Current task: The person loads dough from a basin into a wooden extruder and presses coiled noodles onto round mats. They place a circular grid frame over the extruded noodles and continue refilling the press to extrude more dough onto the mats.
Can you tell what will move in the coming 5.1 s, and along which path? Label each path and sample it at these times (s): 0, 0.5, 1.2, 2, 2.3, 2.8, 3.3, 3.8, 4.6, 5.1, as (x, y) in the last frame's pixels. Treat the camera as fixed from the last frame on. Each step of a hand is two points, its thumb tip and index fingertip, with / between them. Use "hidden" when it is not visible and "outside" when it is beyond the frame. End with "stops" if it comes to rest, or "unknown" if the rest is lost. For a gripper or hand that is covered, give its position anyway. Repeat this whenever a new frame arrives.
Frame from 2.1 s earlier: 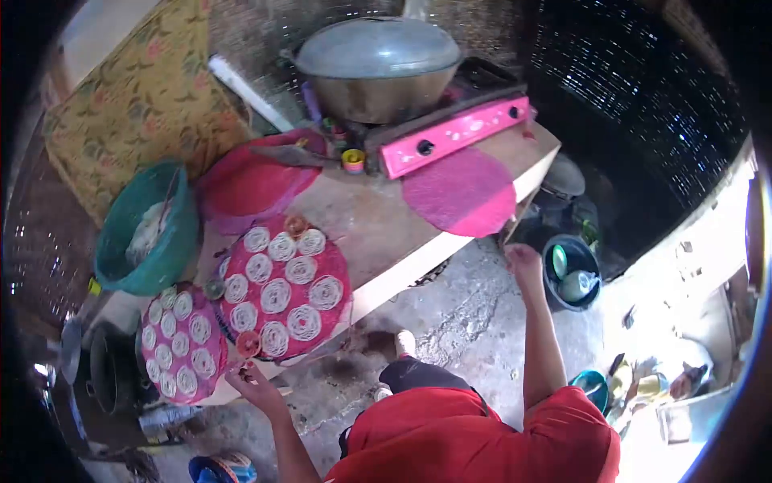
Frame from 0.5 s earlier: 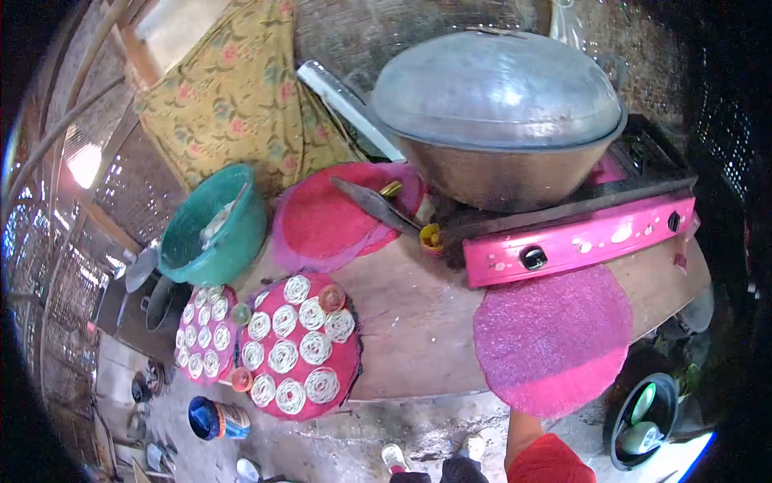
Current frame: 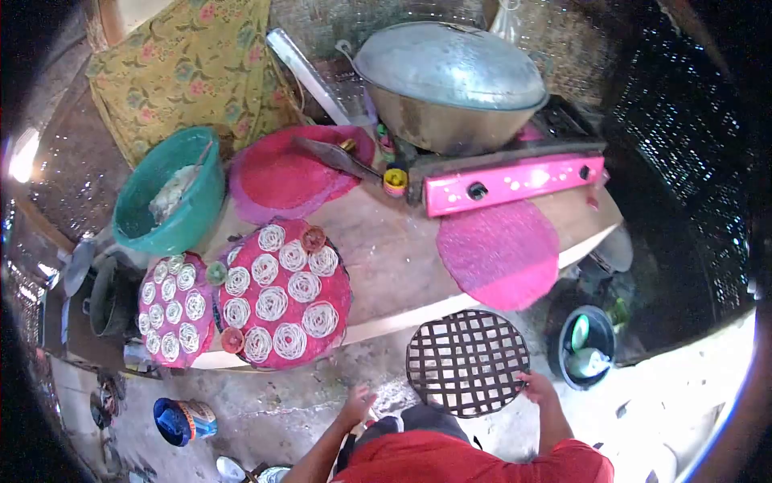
round black lattice frame: (468, 363) (438, 378) (265, 293) (269, 293) (266, 254) (282, 251) (271, 291) (276, 292) (251, 298) (251, 298)
small translucent red cup: (233, 341) (233, 341) hidden hidden (261, 346) (307, 346) hidden hidden hidden hidden
left hand: (374, 399)/(367, 388) (338, 391)/(334, 372) (210, 331)/(204, 326) (238, 353)/(217, 336) (264, 356)/(241, 335) (285, 352)/(261, 332) (220, 344)/(221, 340) (220, 345)/(221, 343) (158, 372)/(162, 369) (159, 361)/(162, 359)
right hand: (520, 375)/(518, 370) (536, 399)/(536, 384) (325, 263)/(327, 248) (340, 252)/(342, 258) (344, 227)/(337, 227) (364, 230)/(359, 226) (346, 261)/(345, 262) (354, 263)/(358, 259) (191, 263)/(201, 260) (209, 251)/(217, 248)

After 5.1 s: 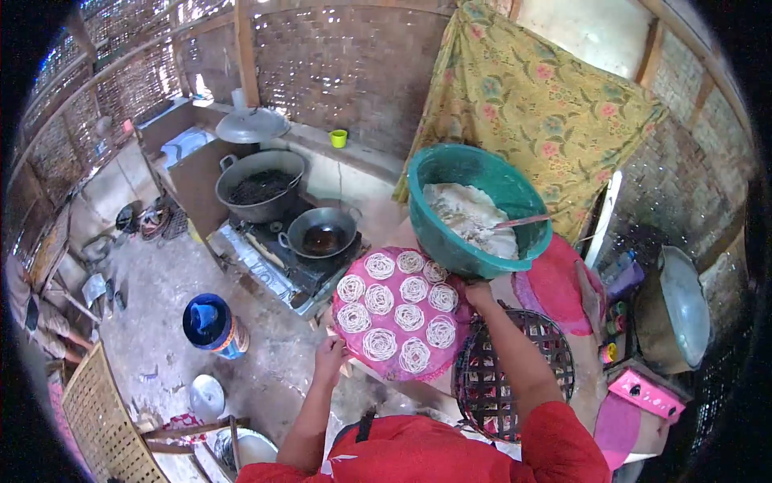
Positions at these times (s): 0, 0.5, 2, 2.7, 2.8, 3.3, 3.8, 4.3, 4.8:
pink mat filled with noodle coils: (401, 314) (345, 320) (522, 377) (520, 376) (520, 376) (520, 376) (520, 376) (483, 355) (417, 305)
left hand: (342, 340)/(346, 340) (275, 301)/(277, 301) (480, 344)/(477, 342) (474, 231)/(457, 221) (469, 223)/(455, 215) (465, 302)/(461, 291) (464, 301)/(464, 297) (414, 279)/(412, 277) (335, 238)/(335, 236)
right hand: (461, 285)/(465, 287) (417, 278)/(420, 279) (575, 400)/(572, 402) (592, 392)/(595, 391) (592, 393)/(594, 392) (578, 413)/(578, 413) (576, 411)/(560, 411) (559, 371)/(540, 375) (498, 310)/(480, 316)

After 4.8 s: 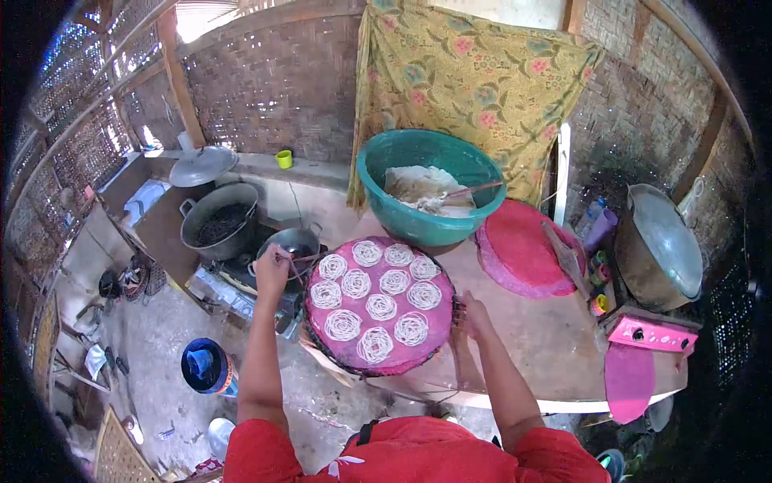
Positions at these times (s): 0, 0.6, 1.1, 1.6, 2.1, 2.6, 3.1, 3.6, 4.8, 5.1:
round pink mesh mat: (630, 382) (630, 382) (637, 374) (595, 357) (533, 334) (535, 324) stops
wooden press handle with brass barrel: (567, 261) (567, 261) (567, 261) (567, 261) (562, 255) (571, 250) (569, 362) (586, 315) (475, 258) (451, 274)
wooden press handle with white plunger: (567, 260) (567, 260) (567, 260) (567, 260) (561, 253) (572, 246) (559, 355) (595, 284) (522, 268) (514, 294)
left hand: (285, 258)/(284, 257) (262, 320)/(253, 310) (359, 288)/(343, 279) (555, 335)/(552, 340) (490, 324)/(486, 320) (528, 313)/(517, 302) (607, 364)/(601, 363) (607, 336)/(610, 323) (539, 244)/(528, 233) (510, 262)/(496, 252)
right hand: (465, 291)/(450, 301) (509, 331)/(504, 332) (612, 383)/(618, 377) (579, 333)/(578, 331) (575, 273)/(580, 265) (603, 277)/(601, 271) (599, 317)/(589, 323) (638, 272)/(642, 253) (536, 276)/(529, 274) (568, 285)/(569, 261)

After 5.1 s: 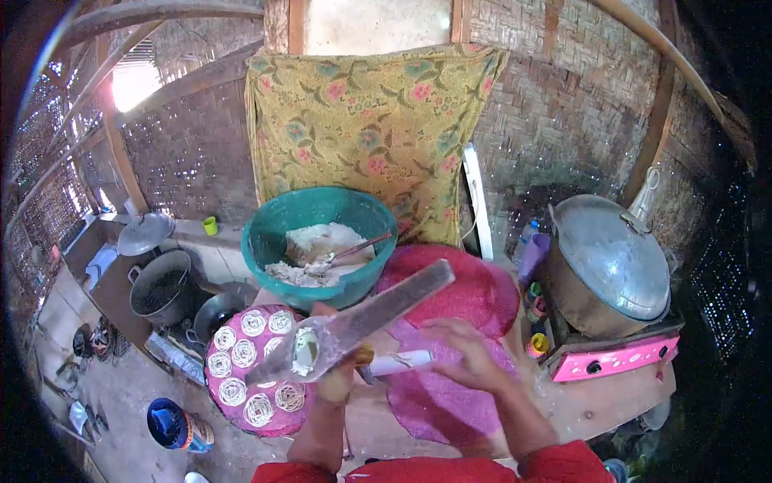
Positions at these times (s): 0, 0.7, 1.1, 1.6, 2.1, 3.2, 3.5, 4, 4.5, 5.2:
wooden press handle with brass barrel: (316, 348) (301, 357) (284, 357) (317, 398) (349, 383) (325, 382) (199, 312) (267, 206) (269, 195) (275, 174)
wooden press handle with white plunger: (392, 363) (381, 384) (364, 362) hidden hidden hidden (293, 361) (197, 231) (203, 240) (226, 237)
long reddish spoon: (356, 250) (356, 250) (356, 250) (341, 252) (323, 236) (325, 256) (336, 238) (371, 183) (340, 178) (332, 174)
left hand: (348, 343)/(338, 330) (323, 336)/(325, 340) (299, 338)/(310, 340) (320, 359)/(325, 363) (330, 341)/(335, 343) (300, 342)/(304, 337) (213, 302)/(215, 288) (291, 203)/(286, 181) (287, 197)/(282, 181) (288, 169)/(283, 159)
right hand: (430, 364)/(431, 334) (362, 362)/(355, 368) (359, 364)/(359, 364) (338, 248)/(340, 238) (339, 226)/(338, 221) (323, 253)/(327, 251) (355, 229)/(353, 228) (393, 174)/(386, 183) (376, 184)/(360, 173) (354, 187)/(355, 180)

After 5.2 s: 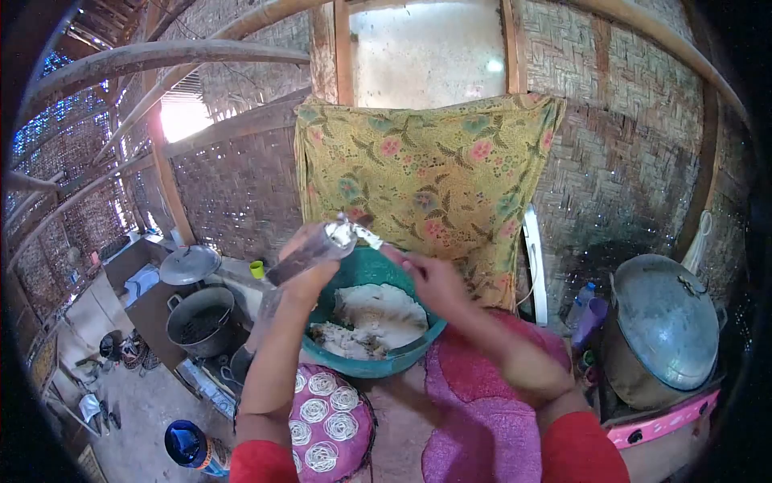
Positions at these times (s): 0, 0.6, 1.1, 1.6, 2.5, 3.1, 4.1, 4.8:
wooden press handle with brass barrel: (323, 245) (300, 219) (443, 420) (466, 469) (459, 473) (460, 474) (473, 460) (469, 468)
wooden press handle with white plunger: (268, 308) (364, 331) (533, 394) (480, 462) (464, 461) (467, 463) (477, 452) (472, 462)
long reddish spoon: (386, 250) (425, 313) stops
left hand: (338, 244)/(333, 232) (316, 226)/(316, 226) (458, 434)/(455, 411) outside (393, 406)/(412, 416) (398, 401)/(410, 412) (401, 410)/(402, 419) (391, 398)/(405, 415)
right hand: (410, 267)/(411, 258) (404, 329)/(384, 333) (543, 410)/(543, 383) outside/(502, 450) (493, 469)/outside (500, 472)/outside (491, 462)/(469, 473) (501, 456)/(478, 480)

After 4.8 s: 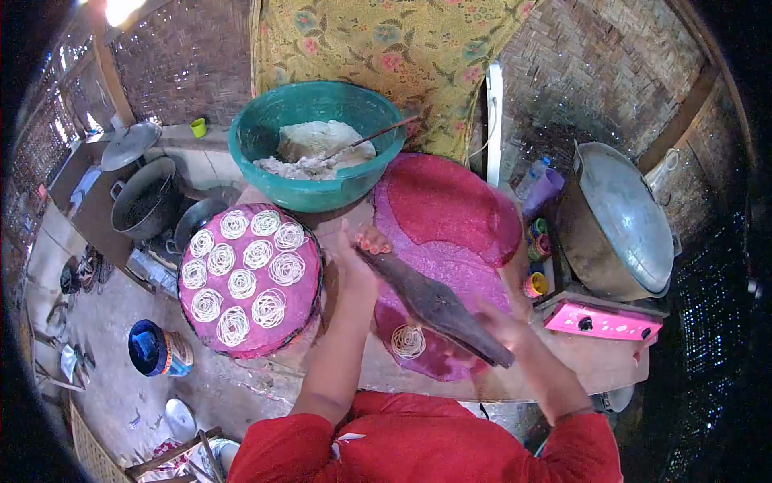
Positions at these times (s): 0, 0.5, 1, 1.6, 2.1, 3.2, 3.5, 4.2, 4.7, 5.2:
wooden press handle with brass barrel: (431, 312) (460, 331) (465, 328) (477, 337) (463, 312) (510, 323) (505, 339) (513, 337) (507, 307) (455, 314)
wooden press handle with white plunger: (434, 303) (467, 321) (471, 319) (482, 330) (466, 306) (513, 315) (509, 332) (516, 331) (510, 300) (456, 306)
left hand: (342, 220)/(358, 241) (393, 244)/(410, 263) (394, 238)/(409, 258) (410, 254)/(415, 275) (385, 236)/(388, 253) (442, 240)/(458, 260) (441, 256)/(456, 276) (458, 260)/(462, 277) (437, 230)/(444, 248) (332, 196)/(363, 252)
right hand: (467, 296)/(442, 327) (501, 332)/(498, 370) (509, 333)/(512, 373) (519, 325)/(495, 351) (470, 332)/(454, 337) (544, 327)/(546, 363) (540, 341)/(542, 376) (543, 336)/(507, 352) (506, 340)/(489, 345) (504, 344)/(502, 340)

